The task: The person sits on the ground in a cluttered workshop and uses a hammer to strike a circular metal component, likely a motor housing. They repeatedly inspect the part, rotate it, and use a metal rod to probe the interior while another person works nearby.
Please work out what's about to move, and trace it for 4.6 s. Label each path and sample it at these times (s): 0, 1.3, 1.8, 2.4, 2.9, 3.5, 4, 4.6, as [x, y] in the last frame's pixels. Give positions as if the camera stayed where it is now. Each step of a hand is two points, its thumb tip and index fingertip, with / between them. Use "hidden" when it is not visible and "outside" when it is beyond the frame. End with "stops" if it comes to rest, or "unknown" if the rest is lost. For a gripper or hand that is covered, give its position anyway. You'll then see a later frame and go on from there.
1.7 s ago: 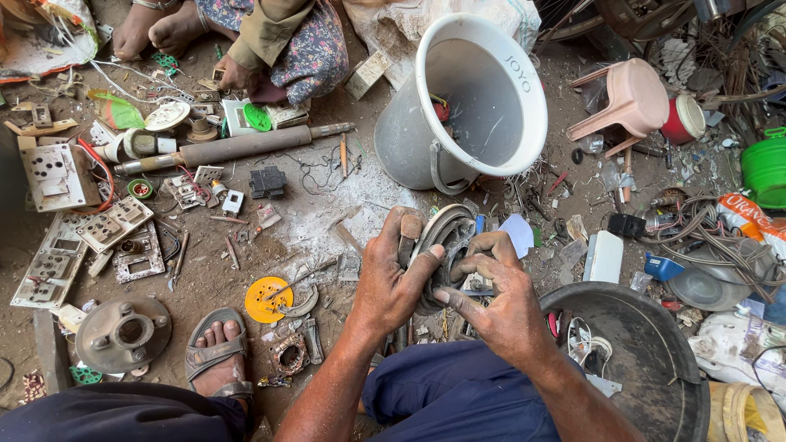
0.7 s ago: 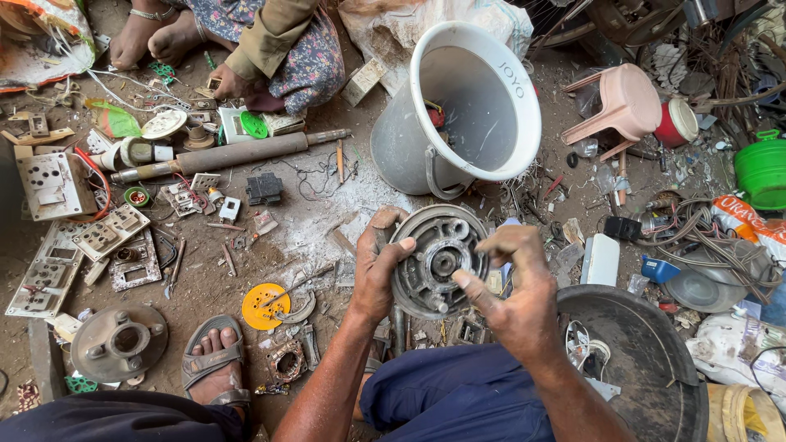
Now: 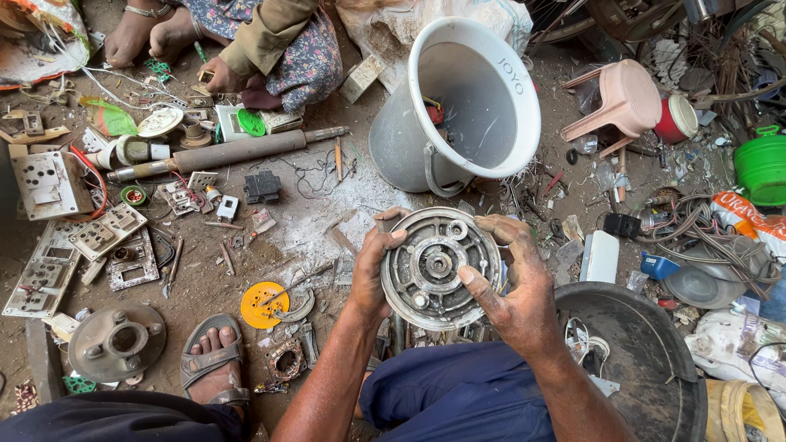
round metal housing plate: [440, 268] [438, 265] [438, 270] [439, 270] [435, 263] [446, 262] [460, 285] [457, 285]
left hand: [395, 238]/[404, 217] [402, 271]/[404, 245] [393, 257]/[407, 239] [396, 254]/[406, 232] [390, 243]/[403, 223] [412, 227]/[418, 230] [452, 264]/[426, 242] [446, 255]/[421, 242]
right hand: [463, 273]/[480, 225] [470, 288]/[488, 235] [469, 297]/[489, 242] [470, 292]/[487, 236] [456, 297]/[475, 252] [484, 267]/[479, 262] [494, 266]/[481, 247] [515, 250]/[484, 244]

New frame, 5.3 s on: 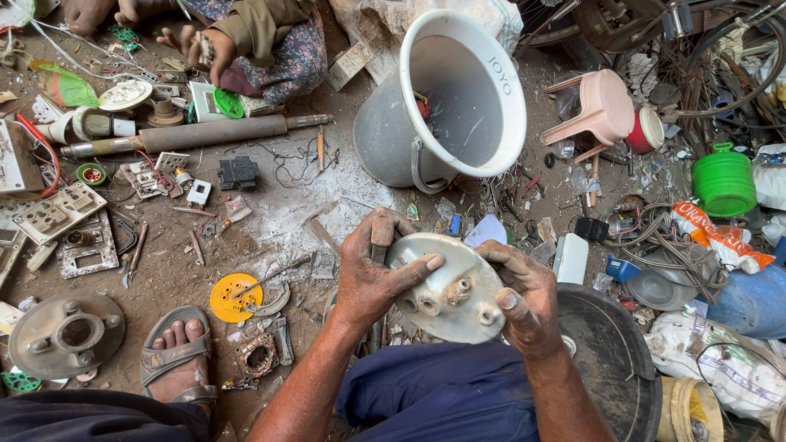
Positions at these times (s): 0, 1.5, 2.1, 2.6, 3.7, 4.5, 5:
round metal housing plate: [447, 287] [447, 292] [450, 290] [452, 265] [433, 258] stops
left hand: [437, 262]/[412, 239] [435, 251]/[414, 245] [426, 239]/[417, 243] [413, 228]/[406, 228] [394, 245]/[420, 217] [396, 247]/[418, 220] [406, 258]/[424, 232]
right hand: [506, 299]/[473, 257] [509, 260]/[464, 249] [512, 256]/[468, 242] [460, 287]/[469, 275] [413, 330]/[446, 269] [416, 329]/[458, 261] [412, 322]/[475, 243]

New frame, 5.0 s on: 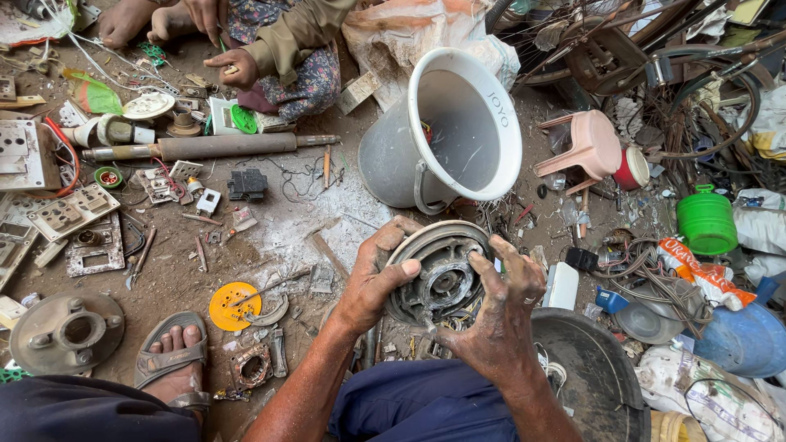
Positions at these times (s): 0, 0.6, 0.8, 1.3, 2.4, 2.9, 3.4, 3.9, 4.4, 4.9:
round metal housing plate: [440, 273] [434, 260] [428, 255] [444, 269] [453, 295] [455, 297] [449, 294] [443, 297] [457, 273] [463, 294]
short flat metal bar: hidden hidden hidden [391, 241] [400, 249] [400, 250] [397, 246] [399, 243] [411, 253] [418, 263]
left hand: [413, 268]/[428, 246] [405, 244]/[422, 221] [409, 236]/[417, 220] [432, 252]/[409, 241] [454, 271]/[422, 259] [453, 272]/[424, 259] [449, 267]/[422, 255] [439, 270]/[427, 253] [446, 289]/[445, 245] [447, 261]/[458, 269]
right hand: [413, 333]/[477, 257] [416, 327]/[456, 268] [420, 331]/[442, 281] [487, 280]/[478, 271] [483, 286]/[475, 271] [481, 285]/[480, 269] [480, 281]/[478, 267] [477, 288]/[474, 277] [475, 288]/[481, 273] [478, 290]/[487, 276]

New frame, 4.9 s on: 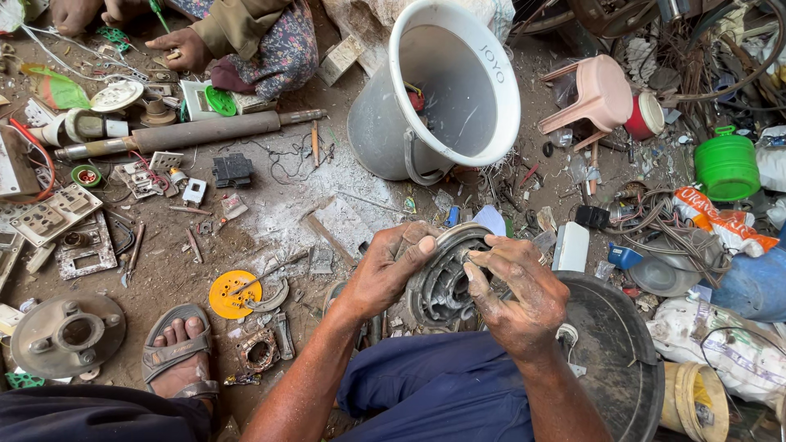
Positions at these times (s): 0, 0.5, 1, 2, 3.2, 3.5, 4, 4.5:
round metal housing plate: [451, 275] [449, 279] [440, 275] [431, 273] [424, 262] [424, 261] [414, 250] [292, 221]
short flat metal bar: [403, 246] hidden hidden hidden [372, 235] [376, 236] [366, 233] [248, 217]
thin metal rod tool: [270, 273] [270, 273] [270, 273] [270, 273] [270, 273] [270, 273] [270, 273] [292, 267]
left hand: [432, 242]/[447, 248] [427, 232]/[428, 256] [403, 221]/[425, 233] [407, 224]/[414, 246] [400, 234]/[409, 230] [411, 240]/[412, 233] [398, 234]/[396, 224] [285, 213]/[268, 204]
right hand: [466, 270]/[475, 255] [477, 266]/[485, 251] [468, 265]/[474, 235] [453, 267]/[459, 253] [418, 304]/[448, 232] [430, 296]/[449, 241] [425, 286]/[445, 228] [549, 221]/[544, 199]

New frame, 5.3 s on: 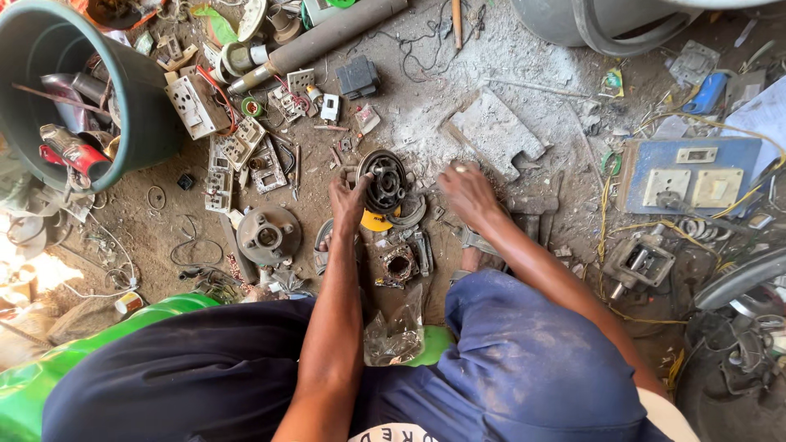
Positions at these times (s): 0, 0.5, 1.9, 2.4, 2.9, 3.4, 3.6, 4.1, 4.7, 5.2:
round metal housing plate: [383, 180] [378, 188] [379, 321] [325, 281] [282, 335] [255, 323] [264, 315] [229, 341] [217, 346] [216, 350]
thin metal rod tool: [440, 187] [518, 205] [479, 203] [455, 336] [436, 380] [414, 371] [404, 362] [388, 365] [385, 344] [375, 361]
left hand: [369, 175]/[360, 167] [374, 185]/[364, 179] [257, 280]/[353, 206] [229, 271]/[285, 188] [166, 315]/[249, 209] [170, 325]/[232, 215] [170, 294]/[229, 215] [159, 335]/[204, 259] [141, 357]/[184, 282] [139, 330]/[176, 297]
right hand: [453, 183]/[442, 177] [531, 238]/[521, 215] [495, 270]/[509, 204] [499, 366]/[479, 317] [482, 397]/[457, 353] [465, 397]/[443, 359] [482, 405]/[424, 360] [485, 420]/[388, 374] [460, 404]/[373, 366] [451, 403]/[376, 378]

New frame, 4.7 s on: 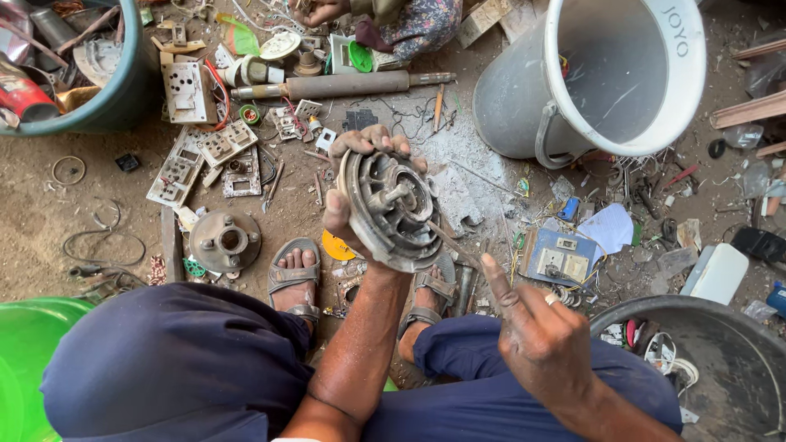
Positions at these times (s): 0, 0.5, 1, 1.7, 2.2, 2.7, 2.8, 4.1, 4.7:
round metal housing plate: [391, 209] [391, 211] [410, 215] [418, 221] [421, 230] [419, 248] [418, 250] [457, 235] [573, 246]
thin metal rod tool: [473, 260] [470, 268] [484, 240] [464, 248] [473, 267] [508, 272] [507, 275] [532, 286] [653, 251]
left hand: [334, 198]/[370, 157] [318, 184]/[386, 157] [343, 177]/[411, 161] [356, 199]/[407, 160] [365, 185]/[424, 185] [356, 190]/[420, 222] [358, 192]/[420, 225] [448, 165]/[498, 196] [573, 219]/[569, 183]
right hand: [521, 313]/[490, 256] [524, 303]/[492, 264] [524, 283]/[510, 241] [479, 276]/[480, 261] [490, 287]/[485, 274] [546, 297]/[546, 280] [548, 301]/[544, 282] [545, 304]/[548, 294] [595, 292]/[614, 245]

